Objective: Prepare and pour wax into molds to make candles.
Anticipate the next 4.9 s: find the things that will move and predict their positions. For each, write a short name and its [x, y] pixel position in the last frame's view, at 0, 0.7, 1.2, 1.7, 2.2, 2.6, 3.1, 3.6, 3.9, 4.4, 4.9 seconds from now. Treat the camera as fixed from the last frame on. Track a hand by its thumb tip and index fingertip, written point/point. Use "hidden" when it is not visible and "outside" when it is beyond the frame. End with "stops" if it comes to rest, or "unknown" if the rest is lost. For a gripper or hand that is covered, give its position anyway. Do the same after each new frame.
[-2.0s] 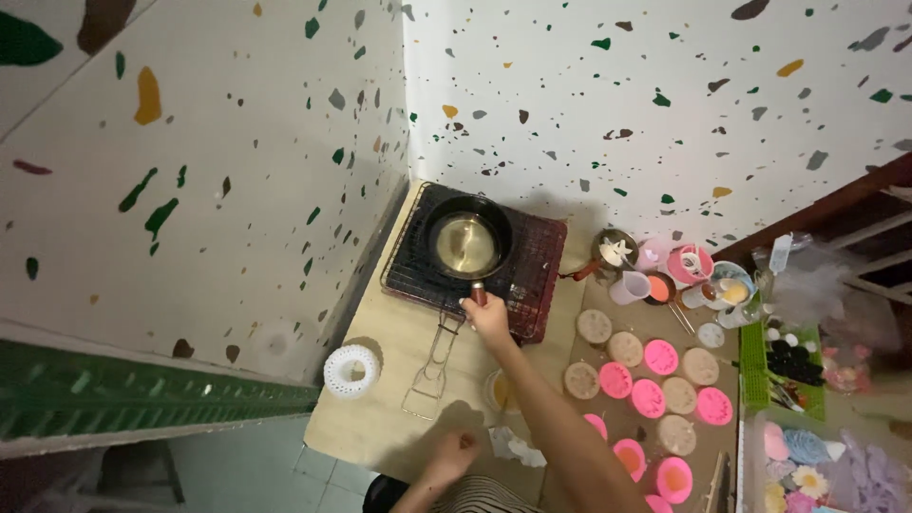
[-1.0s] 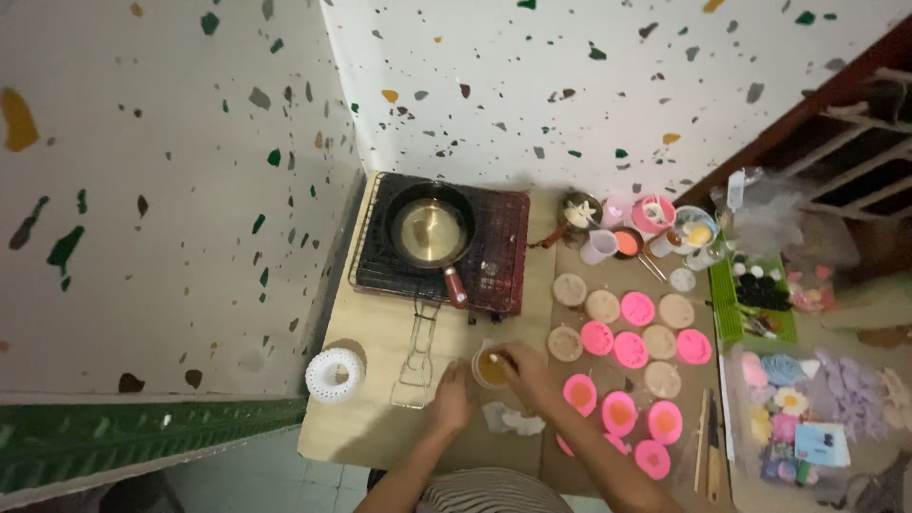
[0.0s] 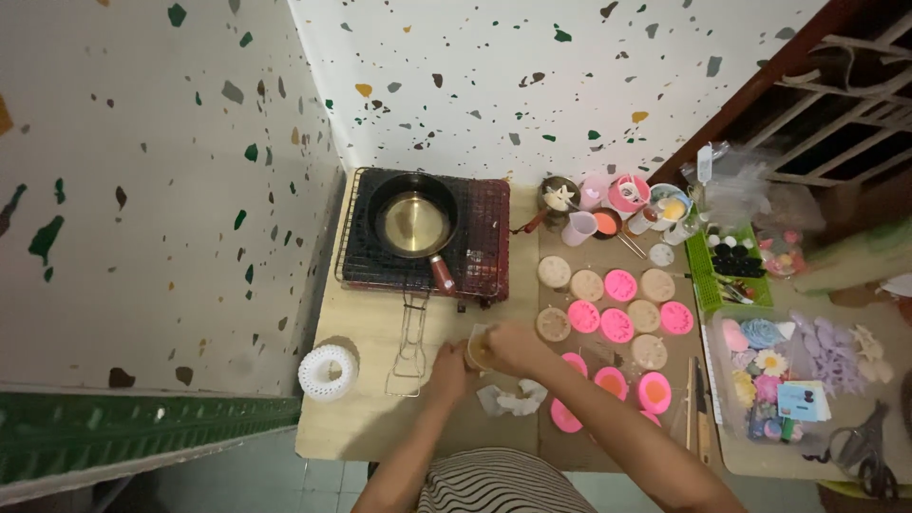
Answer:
left hand: [477, 371]/[468, 340] [475, 369]/[467, 338] [477, 373]/[468, 339] [477, 369]/[469, 341] [471, 383]/[470, 357] [439, 465]/[428, 412] [230, 395]/[220, 354] outside [307, 490]/[268, 451] [471, 389]/[471, 359] [466, 396]/[467, 353]

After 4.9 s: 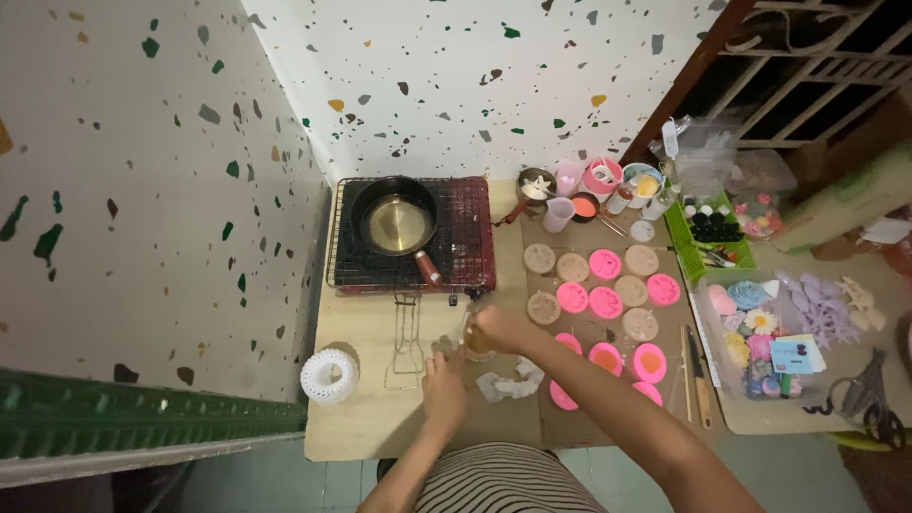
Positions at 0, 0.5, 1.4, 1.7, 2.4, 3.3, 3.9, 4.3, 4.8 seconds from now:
metal stirring spoon: [473, 326] [473, 325] [472, 331] [473, 328] hidden [494, 329] stops
clear plastic pipette: hidden hidden hidden hidden hidden [687, 390] [727, 358] [826, 352] [885, 381]
left hand: [463, 386]/[460, 344] [458, 386]/[456, 350] [452, 384]/[461, 344] [450, 383]/[461, 344] [449, 380]/[459, 348] [449, 418]/[450, 381] [595, 418]/[588, 399] [829, 348]/[803, 319] [856, 336]/[855, 333]
right hand: [476, 334]/[481, 332] [475, 332]/[480, 329] [477, 334]/[479, 333] [479, 336]/[484, 333] [472, 345]/[481, 340] [668, 400]/[674, 410] [728, 393]/[735, 389] [829, 394]/[855, 392] [885, 411]/outside

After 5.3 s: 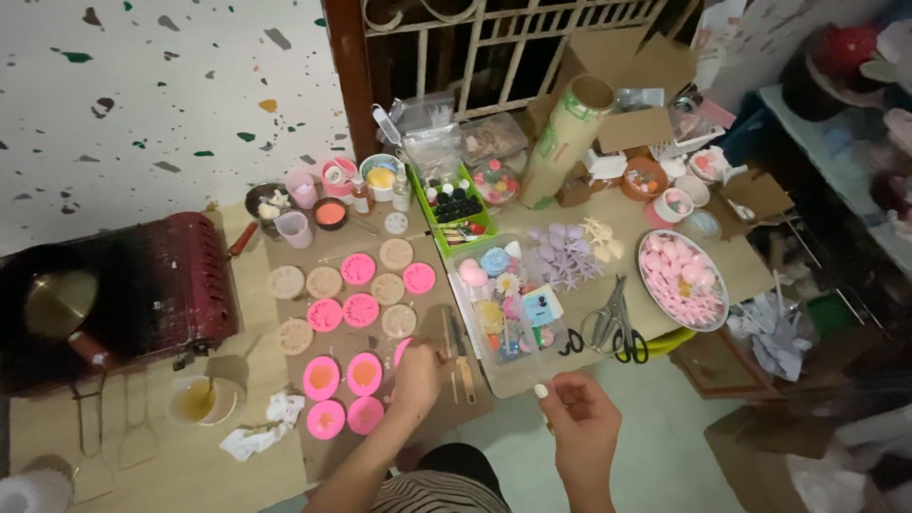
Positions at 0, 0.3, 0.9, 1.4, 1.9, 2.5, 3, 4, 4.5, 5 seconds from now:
clear plastic pipette: [539, 376] [561, 348] [480, 179] hidden hidden hidden [494, 347] [487, 339] [502, 372] [495, 377]
left hand: [443, 363]/[439, 359] [449, 372]/[444, 333] [382, 436]/[385, 434] [373, 460]/[371, 437] [380, 463]/[373, 436] [388, 442]/[381, 451] [410, 431]/[407, 426] [499, 362]/[499, 360] [497, 362]/[496, 358] [483, 362]/[484, 356]
right hand: [543, 387]/[551, 386] [574, 365]/[577, 351] [492, 174]/[494, 174] [442, 180]/[446, 179] [458, 197]/[462, 179] [501, 341]/[505, 339] [504, 351]/[507, 358] [511, 379]/[511, 365] [512, 392]/[508, 396] [507, 400]/[504, 404]

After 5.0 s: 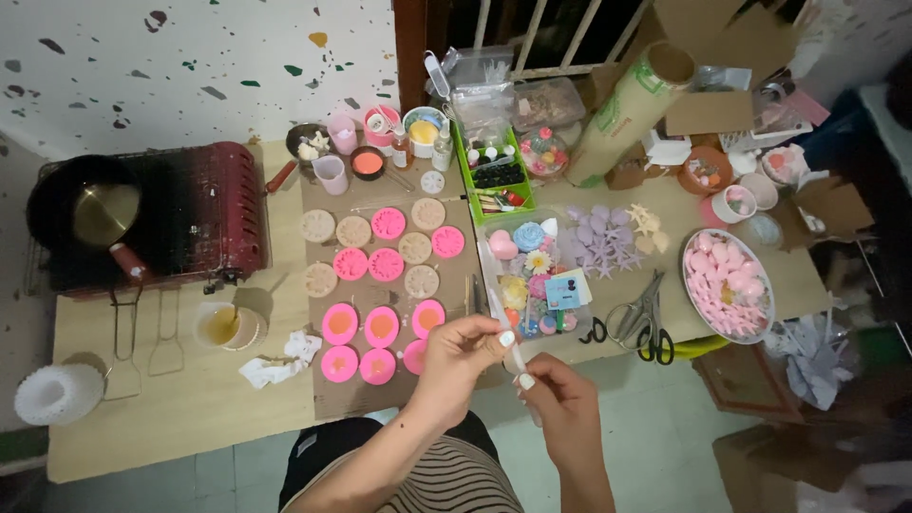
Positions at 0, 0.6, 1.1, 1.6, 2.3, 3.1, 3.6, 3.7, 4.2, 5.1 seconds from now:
clear plastic pipette: [514, 355] [424, 317] [281, 301] [201, 310] [201, 321] [255, 300] [226, 318] [207, 319] [214, 321] [228, 322]
left hand: [505, 337]/[507, 332] [404, 297]/[408, 294] [222, 290]/[219, 295] [127, 321]/[124, 310] [108, 318]/[118, 316] [109, 312]/[126, 300] [36, 371]/[51, 366] [28, 383]/[43, 376] [15, 389]/[28, 383] [21, 379]/[34, 374]
right hand: [524, 380]/[520, 383] [447, 342]/[439, 346] [341, 318]/[334, 306] [271, 299]/[271, 306] [283, 314]/[276, 321] [316, 300]/[312, 295] [235, 316]/[249, 320] [222, 313]/[233, 315] [222, 316]/[233, 315] [238, 319]/[251, 320]

